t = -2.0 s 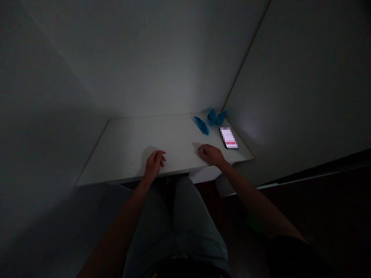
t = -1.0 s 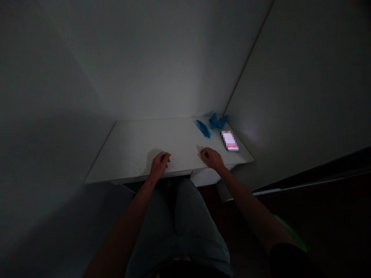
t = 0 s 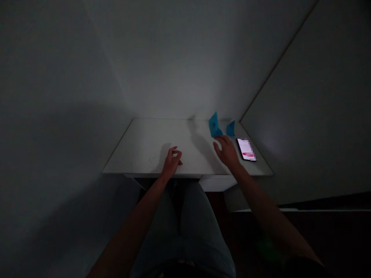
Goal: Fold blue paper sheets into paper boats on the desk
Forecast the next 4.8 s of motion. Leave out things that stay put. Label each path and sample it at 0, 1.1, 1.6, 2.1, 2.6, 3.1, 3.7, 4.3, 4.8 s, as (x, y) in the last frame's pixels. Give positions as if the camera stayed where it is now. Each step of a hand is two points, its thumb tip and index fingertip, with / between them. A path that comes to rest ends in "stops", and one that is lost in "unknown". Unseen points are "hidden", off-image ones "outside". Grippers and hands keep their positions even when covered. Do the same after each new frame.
blue origami paper sheet: (214, 126) (186, 159) (186, 159) (188, 163) (188, 161) (188, 160) (191, 159) (186, 158) (186, 155)
left hand: (180, 153)/(177, 147) (183, 153)/(182, 151) (181, 153)/(180, 154) (185, 158)/(184, 157) (184, 157)/(183, 157) (183, 158)/(184, 154) (190, 154)/(187, 152) (185, 151)/(184, 150) (181, 149)/(181, 150)
right hand: (214, 143)/(212, 138) (190, 156)/(188, 153) (191, 155)/(190, 152) (187, 153)/(190, 153) (189, 149)/(190, 152) (193, 150)/(193, 152) (195, 151)/(194, 152) (188, 155)/(186, 150) (182, 159)/(187, 151)

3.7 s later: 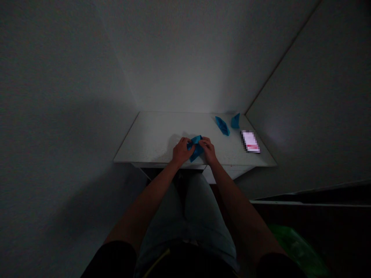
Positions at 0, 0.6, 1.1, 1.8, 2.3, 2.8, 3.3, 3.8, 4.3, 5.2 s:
blue origami paper sheet: (196, 149) (190, 148) (190, 145) (188, 147) (190, 146) (191, 148) (194, 149) (190, 150) (185, 146) (152, 142)
left hand: (195, 145)/(192, 143) (190, 142)/(188, 141) (186, 140)/(186, 141) (180, 137)/(181, 138) (192, 143)/(189, 141) (187, 141)/(190, 145) (188, 142)/(189, 146) (177, 141)/(177, 145) (167, 129)/(166, 129) (156, 146)/(159, 137)
right hand: (199, 141)/(198, 143) (192, 146)/(190, 141) (186, 150)/(191, 142) (187, 150)/(190, 145) (187, 151)/(185, 147) (193, 143)/(193, 145) (201, 141)/(201, 145) (210, 139)/(211, 143) (211, 143)/(212, 148) (219, 135)/(223, 131)

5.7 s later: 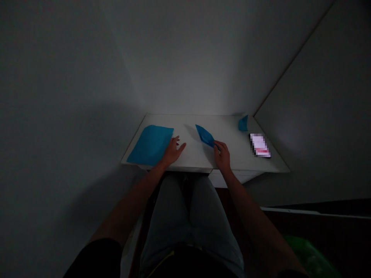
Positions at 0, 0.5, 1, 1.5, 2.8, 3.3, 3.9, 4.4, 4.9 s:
blue origami paper sheet: (205, 136) (195, 150) (197, 153) (195, 153) (194, 150) (193, 152) (191, 149) (196, 154) (202, 152)
left hand: (184, 143)/(179, 136) (187, 142)/(187, 144) (191, 145)/(188, 148) (190, 144)/(190, 143) (188, 144)/(185, 141) (186, 142)/(187, 145) (181, 140)/(182, 146) (176, 141)/(179, 145) (186, 128)/(185, 127)
right hand: (215, 146)/(212, 142) (202, 155)/(199, 149) (199, 150)/(200, 148) (197, 152)/(197, 149) (199, 147)/(203, 150) (195, 154)/(200, 150) (192, 141)/(194, 143) (217, 137)/(220, 142) (230, 145)/(231, 151)

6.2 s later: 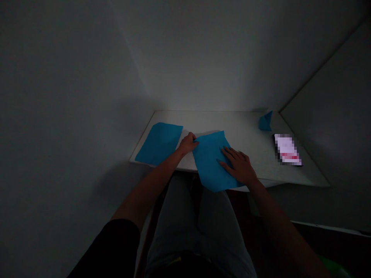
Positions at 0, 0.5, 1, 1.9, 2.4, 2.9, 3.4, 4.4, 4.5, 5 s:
blue origami paper sheet: (216, 161) (171, 141) (169, 142) (166, 144) (165, 140) (166, 145) (166, 145) (168, 142) (168, 144) (164, 148)
left hand: (197, 142)/(195, 139) (166, 121)/(166, 121) unknown
right hand: (221, 162)/(220, 149) (236, 156)/(235, 144) (235, 157)/(233, 147) (232, 157)/(231, 149) (231, 157)/(229, 152) stops

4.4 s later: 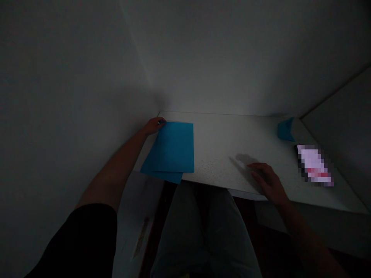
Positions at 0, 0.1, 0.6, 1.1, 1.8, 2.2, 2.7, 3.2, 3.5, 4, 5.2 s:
blue origami paper sheet: (173, 148) (174, 149) (169, 154) (170, 153) (166, 143) stops
blue origami paper sheet: (285, 130) (285, 130) (285, 130) (285, 130) (289, 127) (263, 138) (224, 160) (226, 166) (224, 167) (220, 167) (227, 163)
left hand: (165, 125)/(165, 124) (165, 126)/(166, 126) (168, 129)/(168, 130) (172, 128)/(171, 123) (182, 133)/(174, 127) (199, 137)/(194, 131) (215, 154)/(213, 146) (219, 156)/(218, 156) (219, 157)/(221, 155) (220, 157)/(219, 155) (220, 154)/(215, 158)
right hand: (251, 172)/(249, 168) (251, 172)/(249, 167) (252, 172)/(250, 168) (251, 172)/(250, 168) (275, 137)/(278, 133) (257, 146)/(254, 136) (220, 177)/(216, 168) (229, 158)/(230, 155) (228, 161)/(228, 160) (225, 167)/(224, 161) (236, 160)/(233, 158)

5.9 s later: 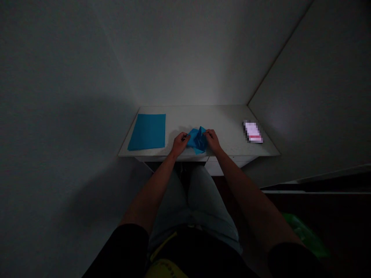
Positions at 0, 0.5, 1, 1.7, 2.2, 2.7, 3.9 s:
blue origami paper sheet: (197, 140) (204, 136) (198, 138) (199, 135) (174, 133) (149, 131) (157, 126)
left hand: (191, 135)/(188, 138) (186, 132)/(183, 136) (182, 129)/(181, 131) (176, 126)/(175, 127) unknown

